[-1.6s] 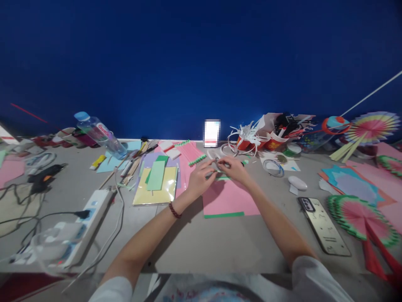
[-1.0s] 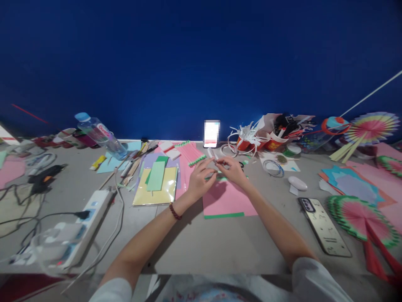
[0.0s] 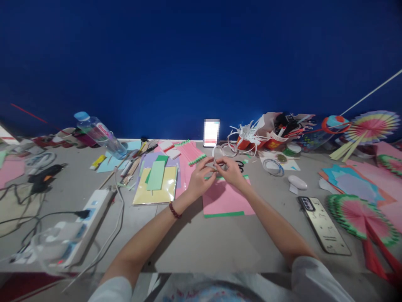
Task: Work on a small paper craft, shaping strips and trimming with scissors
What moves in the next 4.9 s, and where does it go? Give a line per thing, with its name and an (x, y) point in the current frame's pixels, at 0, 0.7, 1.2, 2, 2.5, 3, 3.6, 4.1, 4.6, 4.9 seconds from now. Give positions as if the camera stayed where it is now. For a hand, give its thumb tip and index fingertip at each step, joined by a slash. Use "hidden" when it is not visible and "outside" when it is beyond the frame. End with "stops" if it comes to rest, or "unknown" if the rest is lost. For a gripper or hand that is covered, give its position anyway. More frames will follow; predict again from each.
white tape roll: (218, 156) (218, 157) (220, 156) (224, 165) (223, 183) (221, 184) (221, 178) stops
small green paper strip: (210, 176) (210, 177) (211, 176) (204, 165) (202, 159) (204, 160) (209, 164) stops
left hand: (214, 172)/(217, 173) (216, 174)/(216, 175) (215, 173)/(218, 174) (204, 156)/(202, 161) (203, 156)/(202, 158) (207, 160)/(206, 162) (210, 165)/(210, 162) stops
right hand: (216, 165)/(215, 166) (216, 166)/(216, 167) (218, 164)/(217, 163) (222, 157)/(224, 158) (213, 170)/(217, 175) (211, 171)/(215, 176) (212, 167)/(218, 171) stops

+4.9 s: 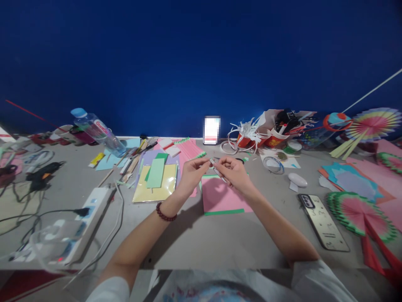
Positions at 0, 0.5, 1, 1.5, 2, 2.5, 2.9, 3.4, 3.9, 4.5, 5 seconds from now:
white tape roll: (221, 174) (221, 174) (220, 175) (217, 175) (218, 172) (218, 171) (216, 170) (216, 170) (216, 167) (221, 160) (228, 154)
small green paper strip: (210, 162) (211, 162) (211, 162) (208, 161) (208, 161) (208, 160) (212, 160) (214, 160) (213, 160) (216, 162) (221, 163)
left hand: (211, 163)/(212, 161) (212, 163)/(213, 162) (213, 160)/(213, 163) (209, 157)/(209, 159) (209, 156)/(209, 159) (204, 153)/(209, 159) (212, 159)/(212, 159) (212, 158)/(211, 159) (208, 156)/(209, 155) (215, 166)/(214, 162) (213, 166)/(216, 165)
right hand: (214, 163)/(219, 168) (214, 162)/(219, 168) (214, 163)/(218, 168) (214, 164)/(217, 166) (214, 164)/(217, 167) (215, 165)/(218, 167) (216, 165)/(217, 166) (216, 165)/(218, 165) (215, 165)/(218, 164) (222, 164)/(219, 166) (222, 167)/(219, 171)

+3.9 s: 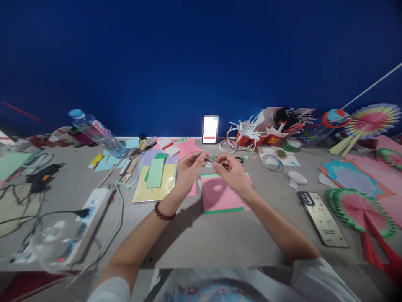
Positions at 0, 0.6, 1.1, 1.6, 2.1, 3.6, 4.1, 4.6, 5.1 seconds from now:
white tape roll: (215, 166) (219, 159) (226, 153) (220, 163) (221, 162) (224, 155) (230, 151) (215, 167) (213, 169)
small green paper strip: (212, 159) (215, 161) (219, 162) (219, 161) (219, 164) (216, 178) (215, 174) (206, 164) (209, 164)
left hand: (207, 155)/(208, 154) (213, 165)/(213, 161) (212, 165)/(215, 164) (211, 168)/(218, 168) (213, 172)/(216, 173) (216, 175)/(221, 178) (215, 174)/(220, 176) (211, 163)/(211, 163) (209, 161)/(205, 165)
right hand: (214, 164)/(217, 163) (220, 163)/(218, 165) (221, 166)/(218, 170) (222, 165)/(221, 166) (223, 165)/(220, 164) (228, 164)/(224, 160) (229, 160)/(224, 158) (212, 173)/(213, 163) (216, 166)/(217, 162)

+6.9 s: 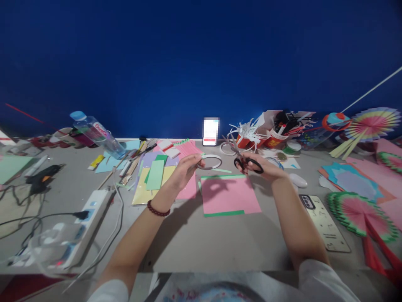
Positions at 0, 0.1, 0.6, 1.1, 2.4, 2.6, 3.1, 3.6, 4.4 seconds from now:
white tape roll: (210, 162) (210, 160) (200, 161) (200, 157) (204, 153) (205, 153) (210, 156) stops
black-handled scissors: (242, 160) (240, 166) (227, 173) (225, 171) (221, 172) stops
left hand: (201, 156)/(203, 165) (199, 155)/(202, 163) (196, 153)/(199, 160) (200, 156)/(201, 164) (200, 159)/(198, 169) (201, 160)/(200, 170) (205, 163)/(204, 171) stops
right hand: (245, 164)/(239, 165) (247, 170)/(237, 174) (235, 176)/(229, 183) (232, 172)/(228, 181) (226, 180)/(223, 178) stops

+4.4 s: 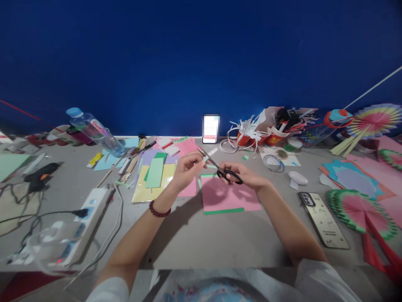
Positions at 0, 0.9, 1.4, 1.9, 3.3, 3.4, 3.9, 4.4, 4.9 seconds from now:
black-handled scissors: (221, 169) (221, 170) (220, 170) (219, 170) (221, 173) (221, 173) (220, 171) (219, 170) (238, 153)
right hand: (226, 176)/(222, 176) (224, 176)/(222, 176) (224, 176)/(221, 176) (222, 176)/(220, 176) (229, 179)/(221, 181) (229, 178)/(221, 182) (225, 179)/(222, 178) (222, 177)/(221, 178) (243, 157)/(235, 160)

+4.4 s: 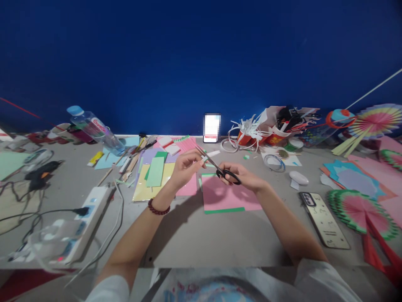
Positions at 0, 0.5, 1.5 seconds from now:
black-handled scissors: (220, 169) (240, 152) (228, 161)
right hand: (223, 177)/(222, 177) (245, 157)/(237, 159) (224, 156)/(223, 166)

